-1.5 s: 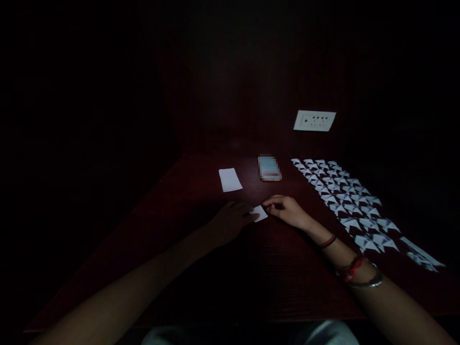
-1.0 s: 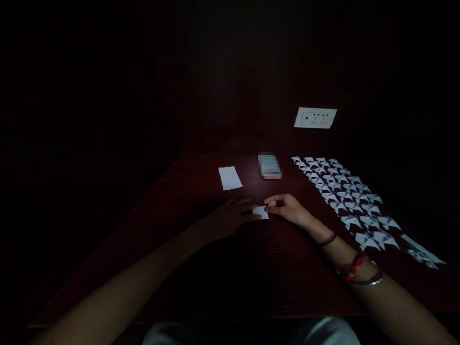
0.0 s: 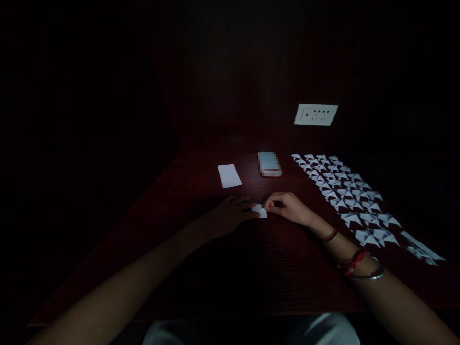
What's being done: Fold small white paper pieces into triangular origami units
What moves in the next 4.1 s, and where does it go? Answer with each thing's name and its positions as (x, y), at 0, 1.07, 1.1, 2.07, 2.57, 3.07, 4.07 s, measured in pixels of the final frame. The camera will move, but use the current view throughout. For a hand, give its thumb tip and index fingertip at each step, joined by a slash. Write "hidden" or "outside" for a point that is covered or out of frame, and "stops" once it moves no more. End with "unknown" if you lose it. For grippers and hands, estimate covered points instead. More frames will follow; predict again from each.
left hand: (240, 220)/(260, 215) (237, 221)/(260, 212) (237, 221)/(260, 212) (236, 220)/(259, 211) (240, 217)/(258, 213) (235, 218)/(260, 213) (230, 214)/(258, 212)

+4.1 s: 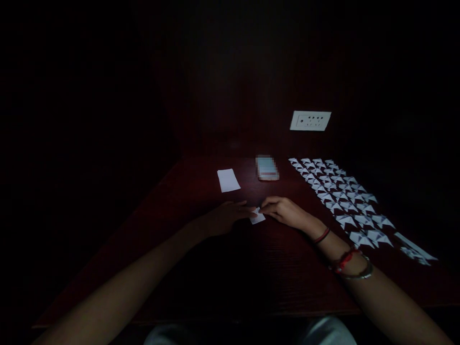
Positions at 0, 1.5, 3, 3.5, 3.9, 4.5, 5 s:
left hand: (229, 219)/(257, 216) (243, 218)/(255, 214) (237, 220)/(257, 214) (240, 223)/(256, 216) (239, 219)/(255, 215) (252, 214)/(252, 205) (251, 220)/(251, 218)
right hand: (267, 214)/(259, 215) (262, 212)/(254, 202) (267, 215)/(260, 220) (266, 216)/(258, 217) (270, 216)/(265, 216) (260, 219)/(258, 215) (259, 220)/(253, 216)

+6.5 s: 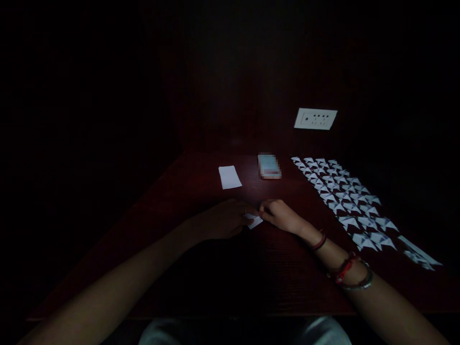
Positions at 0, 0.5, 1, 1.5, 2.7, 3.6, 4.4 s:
right hand: (260, 213)/(260, 216) (260, 213)/(260, 216) (266, 219)/(257, 220) (272, 218)/(263, 220) (267, 218)/(260, 220) (268, 224)/(263, 228) (269, 222)/(264, 224)

